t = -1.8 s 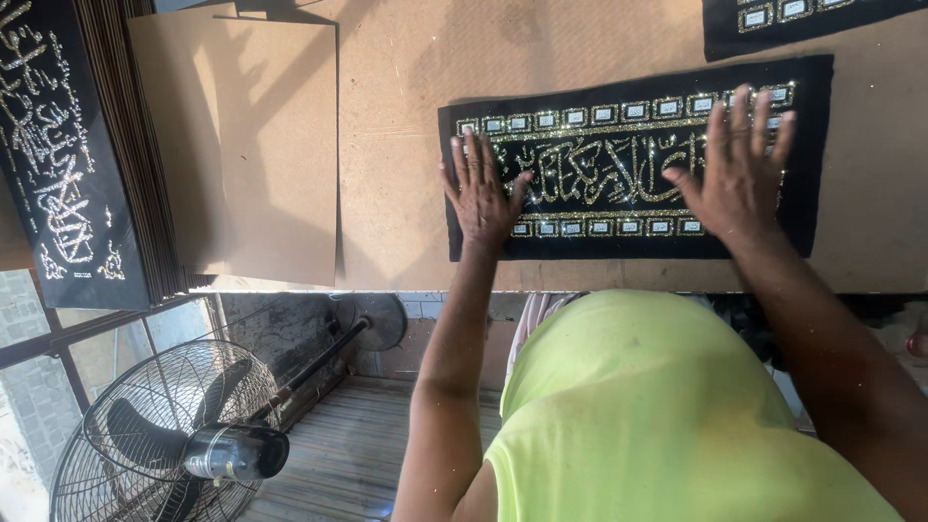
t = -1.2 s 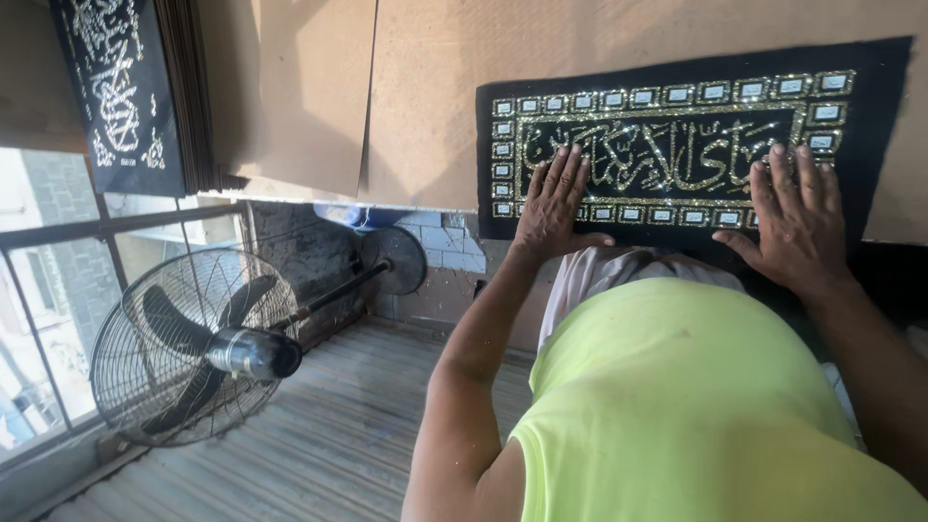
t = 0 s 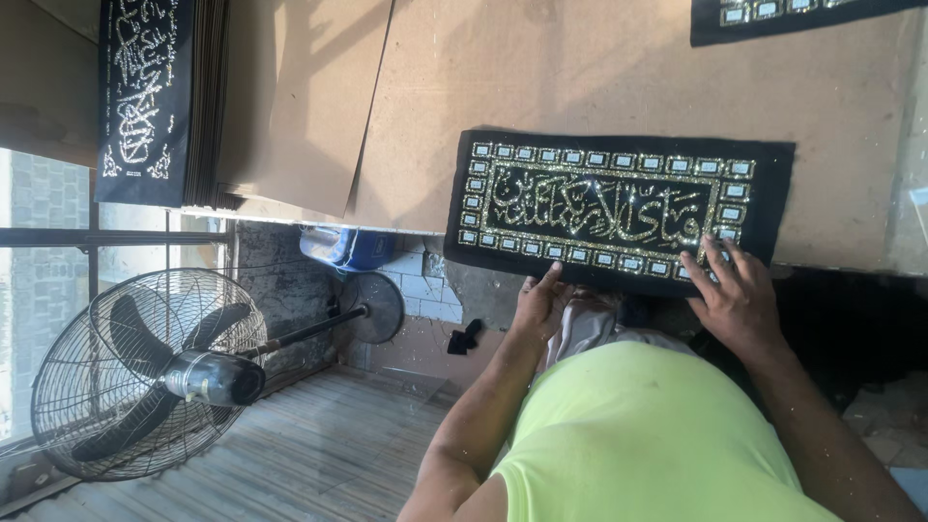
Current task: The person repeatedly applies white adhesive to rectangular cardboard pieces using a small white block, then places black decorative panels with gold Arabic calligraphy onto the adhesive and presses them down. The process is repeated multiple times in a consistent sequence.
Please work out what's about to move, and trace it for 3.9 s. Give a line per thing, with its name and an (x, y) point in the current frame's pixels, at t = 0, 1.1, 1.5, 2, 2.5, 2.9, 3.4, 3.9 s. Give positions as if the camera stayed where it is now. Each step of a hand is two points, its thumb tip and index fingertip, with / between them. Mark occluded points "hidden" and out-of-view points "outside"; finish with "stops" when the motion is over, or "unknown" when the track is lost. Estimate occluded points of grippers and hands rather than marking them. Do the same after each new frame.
black panel with gold calligraphy: (609, 209) outside outside outside stops
rectangular cardboard piece: (302, 101) (302, 101) (314, 98) (351, 105) (559, 175) (660, 160) (679, 138) (687, 156)
left hand: (555, 267)/(552, 267) (389, 110)/(354, 78) (371, 126)/(342, 99) (394, 128)/(360, 109) (550, 232)/(546, 191) (615, 233)/(638, 182) (633, 225)/(655, 167) (642, 239)/(665, 182)
right hand: (690, 296)/(685, 254) outside outside (655, 34)/(659, 43) outside outside outside outside

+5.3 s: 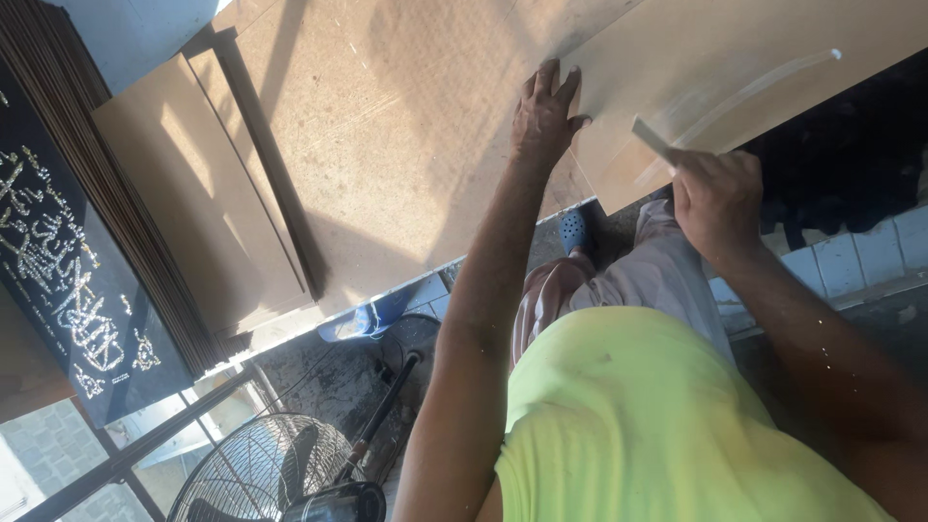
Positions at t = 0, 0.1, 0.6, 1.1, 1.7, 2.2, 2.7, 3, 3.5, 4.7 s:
rectangular cardboard piece: (747, 80) (744, 79) (661, 86) (620, 87) (620, 86) (620, 87) (657, 73) (660, 64) (690, 65) (663, 98)
small white glue spreader card: (655, 142) (632, 160) (714, 175) (699, 115) (686, 136) (609, 150) (806, 104) (867, 34) (748, 136) (741, 63)
left hand: (589, 126)/(576, 69) (589, 125)/(577, 67) (595, 206)/(557, 168) (560, 172)/(532, 142) (550, 172)/(521, 113) (545, 158)/(528, 111) (569, 168)/(563, 143) (499, 176)/(469, 157) (529, 196)/(492, 135) (531, 173)/(515, 128)
right hand: (667, 178)/(656, 161) (648, 193)/(640, 180) (736, 188)/(730, 183) (729, 145)/(729, 132) (695, 174)/(688, 157) (630, 169)/(623, 156) (840, 112)/(824, 93) (908, 39)/(887, 28) (766, 177)/(750, 155) (754, 103)/(754, 109)

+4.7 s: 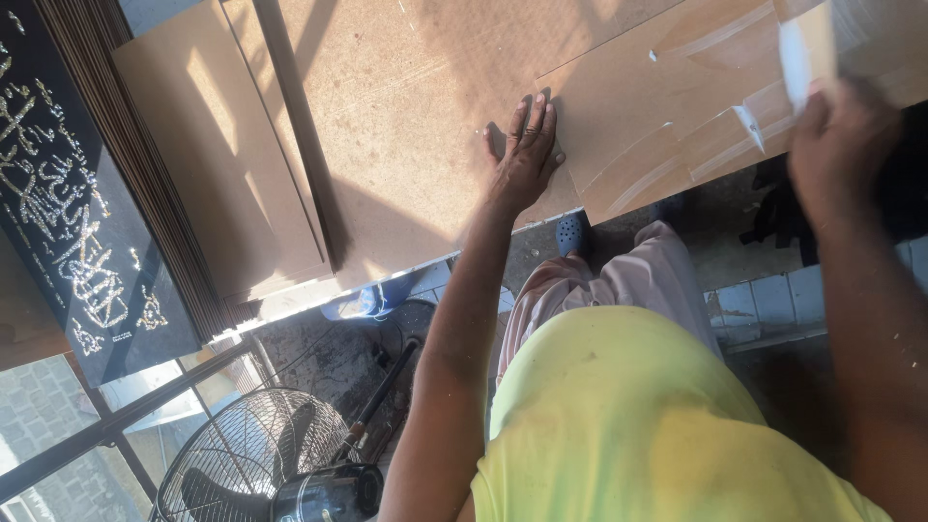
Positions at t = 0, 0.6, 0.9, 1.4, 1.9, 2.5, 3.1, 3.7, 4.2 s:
rectangular cardboard piece: (718, 87) (743, 80) (724, 82) (712, 92) (671, 98) (648, 83) (657, 92) (668, 70) (682, 64)
small white glue spreader card: (808, 55) (691, 67) (597, 186) (609, 243) (694, 194) (700, 166) (634, 195) (801, 161) (890, 45)
left hand: (564, 158)/(553, 108) (565, 157)/(556, 108) (563, 153)/(556, 105) (560, 152)/(551, 104) (565, 153)/(551, 154) (600, 171)/(591, 126) (589, 162)/(598, 134) (623, 193)/(642, 156) (589, 182)/(530, 123)
right hand: (819, 98)/(817, 106) (710, 105)/(712, 106) (629, 203)/(618, 189) (642, 267)/(638, 246) (731, 210)/(719, 198) (708, 207)/(700, 187) (676, 218)/(666, 200) (825, 180)/(816, 181) outside

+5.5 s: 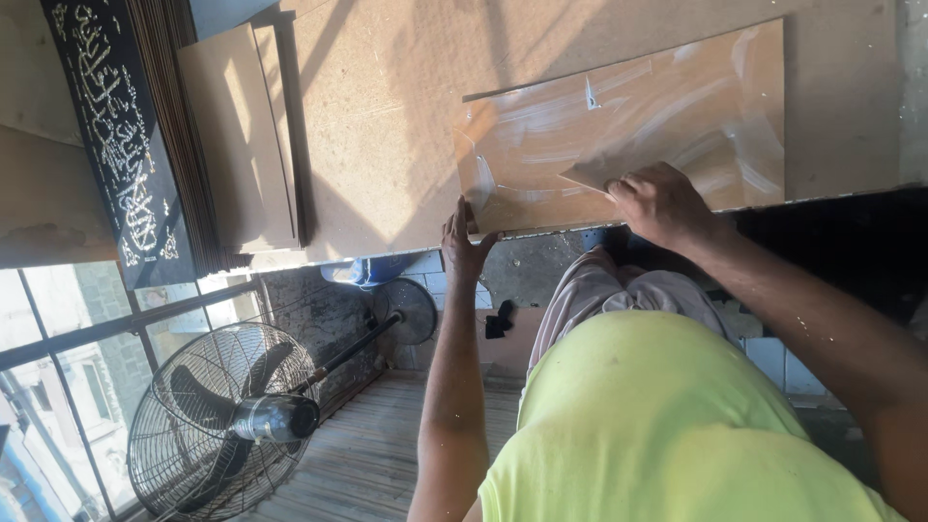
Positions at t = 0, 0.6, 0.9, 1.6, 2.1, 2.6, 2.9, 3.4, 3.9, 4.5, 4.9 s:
black panel with gold calligraphy: hidden outside outside outside outside outside outside (689, 64) (705, 270) (600, 193) (606, 169)
rectangular cardboard piece: (624, 133) (641, 159) (626, 145) (596, 167) (596, 167) (596, 167) (596, 167) (596, 167) (596, 167) (596, 167) hidden
small white glue spreader card: (592, 174) (615, 164) (792, 120) outside stops
left hand: (501, 238)/(459, 196) (500, 242)/(459, 199) (508, 224)/(463, 191) (539, 199)/(486, 192) (564, 213)/(516, 209) (680, 136)/(604, 82) (784, 96)/(614, 53) (445, 200)/(434, 179) (408, 315)/(404, 303) (442, 155)/(445, 152) (452, 125)/(449, 122)
right hand: (622, 197)/(623, 194) (622, 178)/(627, 178) (800, 124)/(804, 134) (823, 78)/(854, 44) outside outside outside (812, 154)/(813, 140) (850, 238)/(858, 223) (758, 85)/(767, 74) (769, 60)/(776, 50)

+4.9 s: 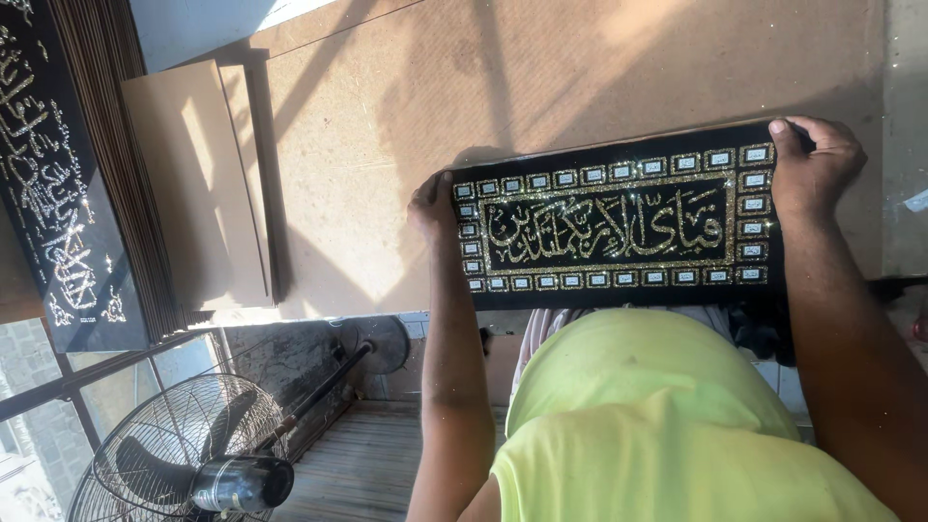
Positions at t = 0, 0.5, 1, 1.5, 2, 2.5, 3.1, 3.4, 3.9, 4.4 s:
black panel with gold calligraphy: (609, 225) (615, 222) (613, 217) (619, 229) (608, 179) (611, 179) (621, 177) (649, 183) (600, 178) (621, 184)
left hand: (446, 178)/(442, 172) (446, 173)/(440, 167) (438, 171)/(435, 168) (460, 224)/(456, 221) (416, 191)/(423, 196) (407, 186)/(416, 190) (421, 166)/(443, 166) (449, 167)/(469, 162) (412, 180)/(397, 173) (531, 197)/(485, 154)
right hand: (781, 134)/(789, 125) (786, 131)/(788, 116) (804, 123)/(810, 117) (791, 203)/(791, 194) (836, 144)/(839, 133) (872, 133)/(860, 133) (855, 134)/(824, 147) (762, 123)/(761, 124) (697, 174)/(746, 134) (686, 192)/(761, 133)

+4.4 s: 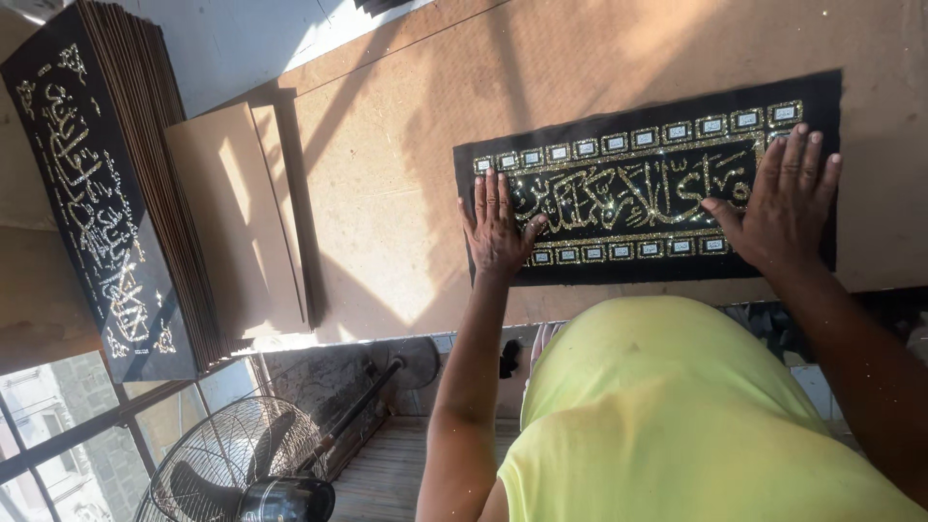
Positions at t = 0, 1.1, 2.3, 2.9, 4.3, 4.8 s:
black panel with gold calligraphy: (638, 193) (636, 192) (642, 271) (636, 272) outside outside
rectangular cardboard piece: (236, 222) (236, 222) (236, 222) (236, 222) (208, 238) (196, 226)
left hand: (546, 211)/(497, 172) (541, 183)/(502, 138) (578, 364)/(514, 302) (571, 350)/(492, 359) (314, 244)/(273, 246) (296, 249)/(287, 246)
right hand: (705, 199)/(783, 133) (715, 155)/(772, 80) (756, 355)/(758, 274) (736, 350)/(736, 288) outside outside

